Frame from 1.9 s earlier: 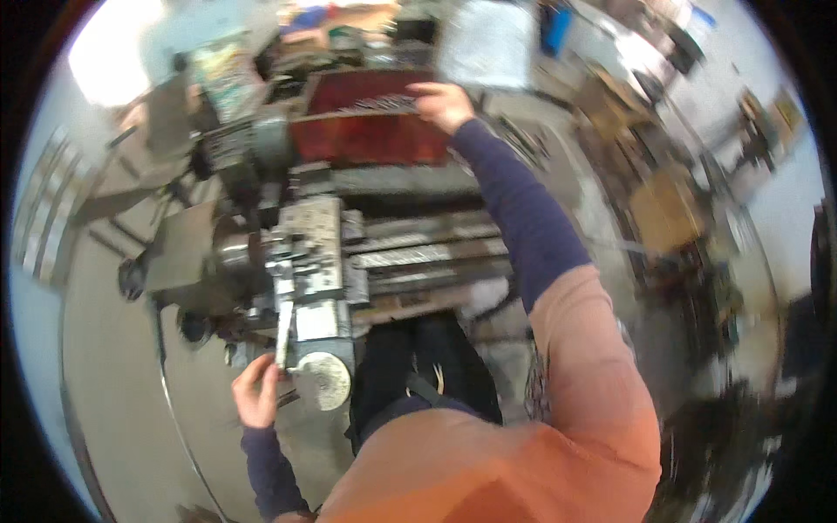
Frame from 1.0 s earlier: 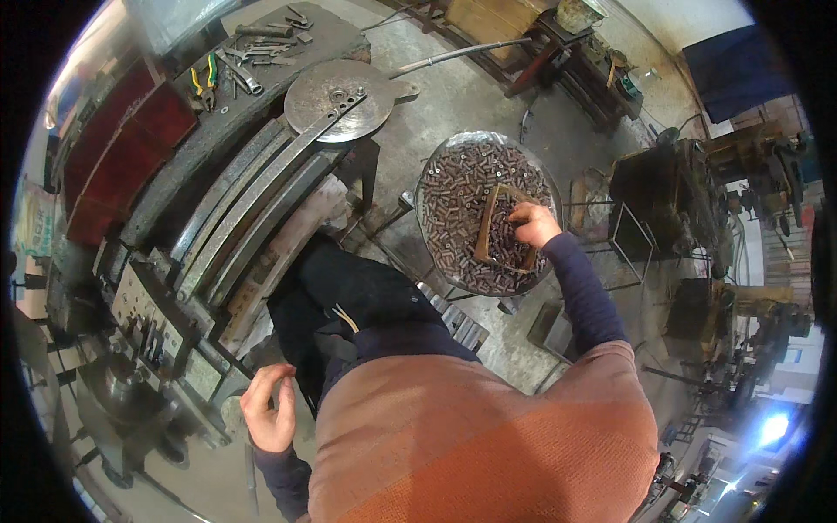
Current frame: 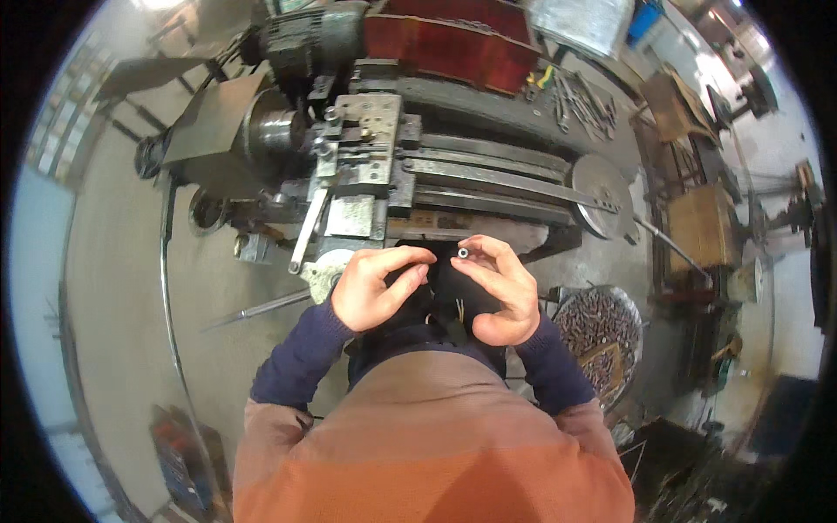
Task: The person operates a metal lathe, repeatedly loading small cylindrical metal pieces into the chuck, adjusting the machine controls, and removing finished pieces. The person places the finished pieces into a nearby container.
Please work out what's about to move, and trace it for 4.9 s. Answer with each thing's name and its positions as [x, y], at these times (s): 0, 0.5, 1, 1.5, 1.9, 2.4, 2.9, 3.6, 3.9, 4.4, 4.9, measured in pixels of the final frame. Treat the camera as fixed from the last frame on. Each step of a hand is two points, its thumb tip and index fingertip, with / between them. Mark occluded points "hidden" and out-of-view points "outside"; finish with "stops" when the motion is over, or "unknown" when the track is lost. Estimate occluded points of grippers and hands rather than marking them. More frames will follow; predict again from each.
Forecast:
small cylindrical metal piece: [463, 252] [432, 253] [426, 253] [398, 243] [379, 237] [327, 193] [312, 135] [322, 133] hidden hidden hidden
long steel collet lever: [165, 268] [165, 268] [165, 268] [165, 268] [165, 268] [165, 268] [168, 277] [135, 295] [126, 265] [133, 271] [133, 271]
left hand: [422, 270]/[429, 259] [420, 260]/[428, 263] [418, 264]/[424, 261] [383, 241]/[403, 257] [364, 236]/[387, 251] [276, 229]/[285, 218] [188, 352]/[178, 342] [137, 324]/[136, 323] [160, 257]/[159, 246] [240, 254]/[239, 246] [210, 322]/[213, 322]
right hand: [478, 312]/[459, 261] [469, 318]/[433, 262] [446, 305]/[428, 261] [434, 286]/[403, 253] [413, 278]/[380, 244] [362, 215]/[338, 201] [325, 133]/[317, 131] [329, 132]/[328, 128] [342, 118]/[329, 107] [625, 212]/[622, 200] [668, 257]/[671, 249]

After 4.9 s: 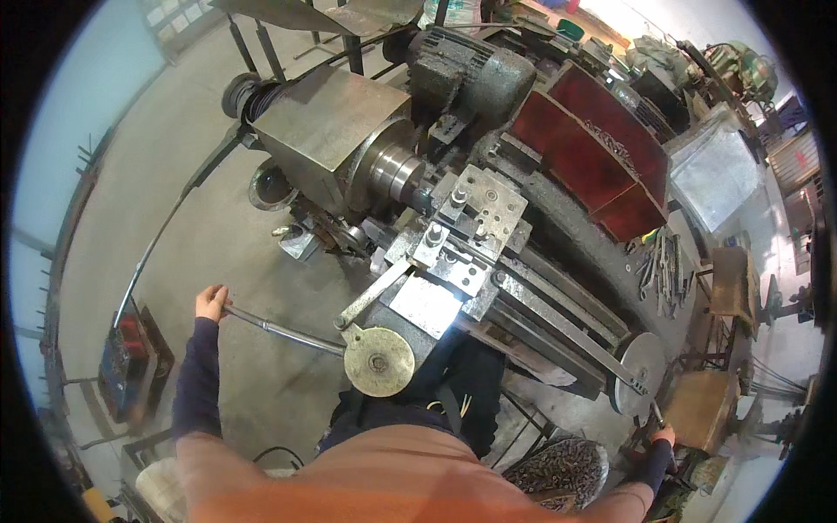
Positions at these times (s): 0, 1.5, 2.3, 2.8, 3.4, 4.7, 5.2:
long steel collet lever: [167, 222] [167, 222] [167, 222] [167, 222] [167, 222] [175, 228] [169, 274]
steel feed lever with small disc: [281, 331] [281, 326] [307, 283] [314, 281] [296, 279] stops
steel feed lever with large disc: [659, 418] [629, 442] [618, 447] [636, 433] [658, 431] [657, 451] [657, 451]
lathe carriage with tool holder block: [471, 229] [467, 226] [479, 209] [479, 209] [481, 207] [447, 239] [447, 239]
left hand: [222, 289]/[224, 289] [209, 290]/[205, 284] [280, 210]/[274, 204] [280, 204]/[277, 206] [260, 225]/[257, 225] [168, 255]/[158, 253] [217, 272]/[213, 263]
right hand: [656, 433]/[662, 427] [619, 462]/[622, 467] [602, 470]/[608, 475] [631, 456]/[638, 458] [615, 443]/[637, 434] [429, 190]/[434, 182] [431, 215]/[418, 193]

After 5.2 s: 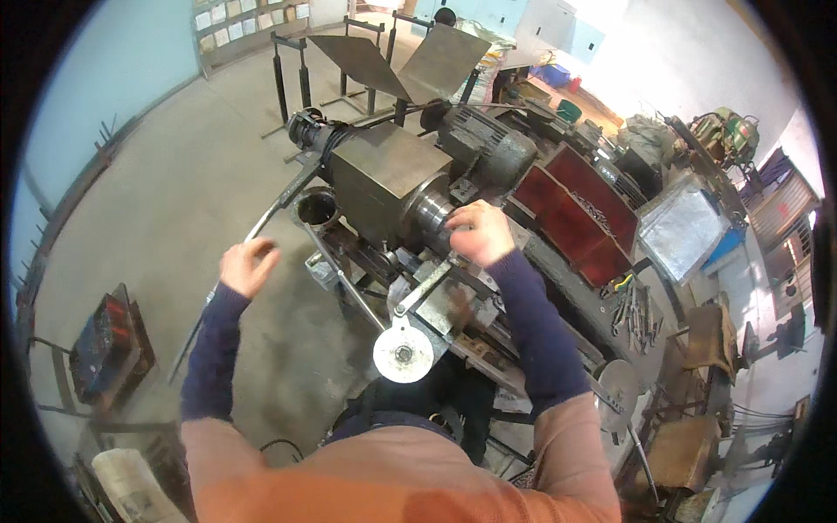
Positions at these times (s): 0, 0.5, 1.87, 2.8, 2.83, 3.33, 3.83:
small cylindrical metal piece: [447, 225] [453, 261] [451, 231] hidden hidden hidden hidden
long steel collet lever: [252, 233] [248, 237] [249, 235] [226, 207] stops
steel feed lever with large disc: [642, 458] [642, 458] [642, 458] [642, 458] [642, 458] [640, 461] [609, 469]
lathe carriage with tool holder block: [479, 241] [479, 241] [479, 241] [479, 241] [479, 241] [483, 259] [487, 255]
left hand: [276, 254]/[271, 248] [444, 252]/[459, 265] [227, 272]/[224, 259] [287, 255]/[285, 252] [291, 254]/[288, 250] [285, 258]/[286, 261] [311, 242]/[308, 237]
right hand: [460, 239]/[451, 223] [460, 301]/[454, 267] [460, 244]/[453, 233] [589, 363]/[592, 343] [600, 374]/[603, 356] [631, 460]/[640, 457] [597, 490]/[602, 494]

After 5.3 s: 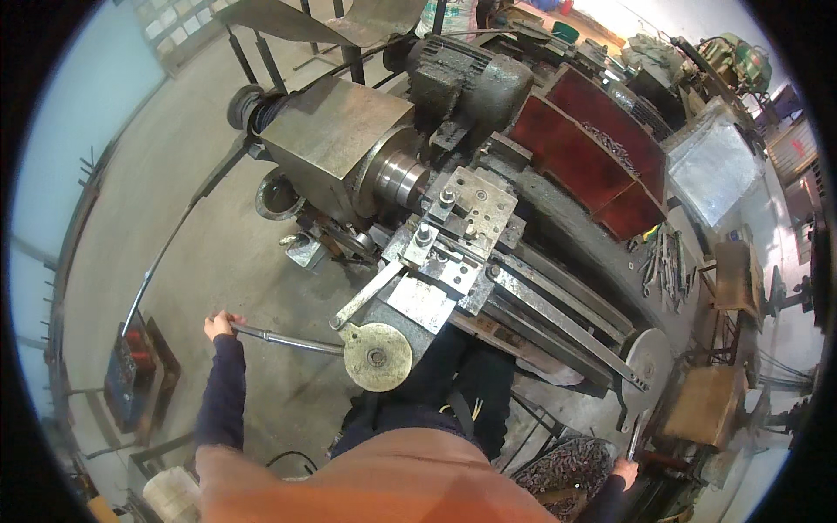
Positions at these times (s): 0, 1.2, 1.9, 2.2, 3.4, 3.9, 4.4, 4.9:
small cylindrical metal piece: hidden hidden hidden hidden hidden [432, 183] [452, 333] [458, 349]
long steel collet lever: [175, 233] [175, 233] [175, 233] [175, 233] [185, 230] [203, 252] [209, 240] [209, 240]
steel feed lever with large disc: [633, 442] [666, 419] [671, 434] stops
left hand: [222, 312]/[217, 310] [225, 274]/[226, 270] [312, 248]/[306, 245] [296, 243]/[292, 237] [165, 250]/[166, 258] [216, 285]/[203, 284] [445, 330]/[448, 338] [442, 338]/[463, 355]
right hand: [623, 460]/[627, 465] [664, 424]/[674, 422] [637, 432]/[643, 423] [648, 326]/[653, 299] [416, 189]/[422, 184] [443, 202]/[437, 187] [463, 376]/[456, 359] [466, 391]/[457, 365]

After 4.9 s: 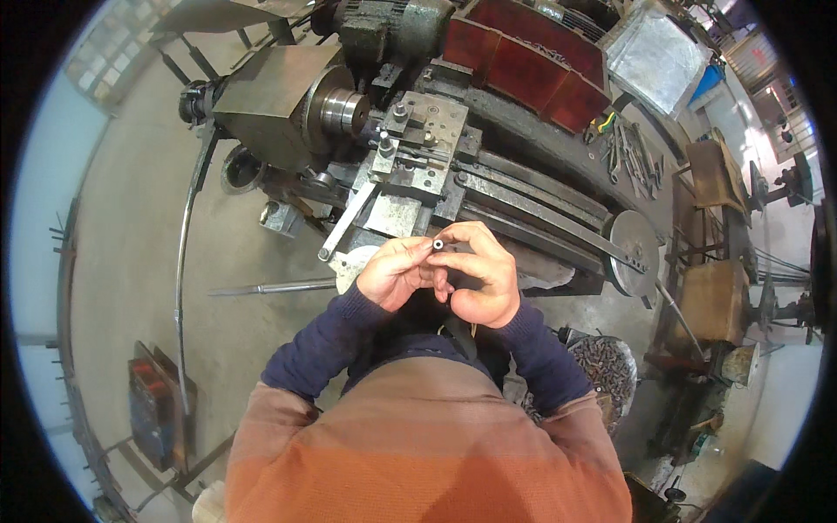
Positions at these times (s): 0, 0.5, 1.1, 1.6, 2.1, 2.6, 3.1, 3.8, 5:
small cylindrical metal piece: [438, 245] [447, 240] [454, 245] [453, 247] [552, 106] hidden hidden hidden hidden
small cylindrical metal piece: hidden hidden hidden hidden hidden hidden hidden [594, 403] [485, 289]
left hand: [421, 239]/[446, 253] [432, 238]/[448, 262] [439, 236]/[454, 260] [445, 244]/[454, 266] [368, 251]/[380, 253] [395, 277]/[392, 298] [456, 329]/[473, 322] [447, 321]/[461, 320] [469, 293]/[475, 301]
right hand: [458, 285]/[440, 256] [464, 284]/[444, 253] [468, 278]/[453, 254] [467, 285]/[450, 260] [560, 137]/[558, 118] [623, 235]/[630, 205] [602, 415]/[607, 405] [583, 422]/[588, 409] [493, 334]/[482, 297]

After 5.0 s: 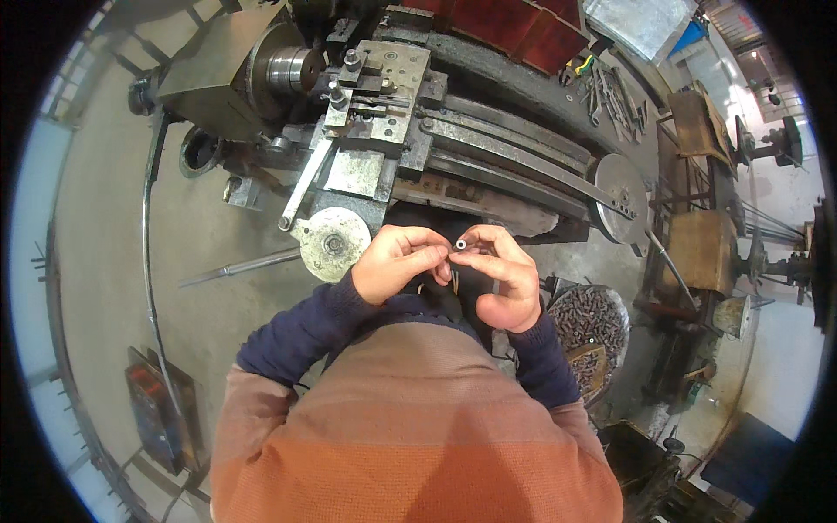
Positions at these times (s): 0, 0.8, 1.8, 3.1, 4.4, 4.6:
small cylindrical metal piece: [460, 245] [452, 238] [442, 232] [442, 235] [432, 232] [434, 231]
left hand: [443, 250]/[451, 258] [435, 240]/[446, 249] [427, 228]/[442, 239] [422, 231]/[429, 241] stops
right hand: [474, 294]/[458, 254] [473, 285]/[450, 247] [454, 287]/[436, 242] [458, 296]/[439, 247] [449, 285]/[433, 243] [450, 283]/[434, 243]

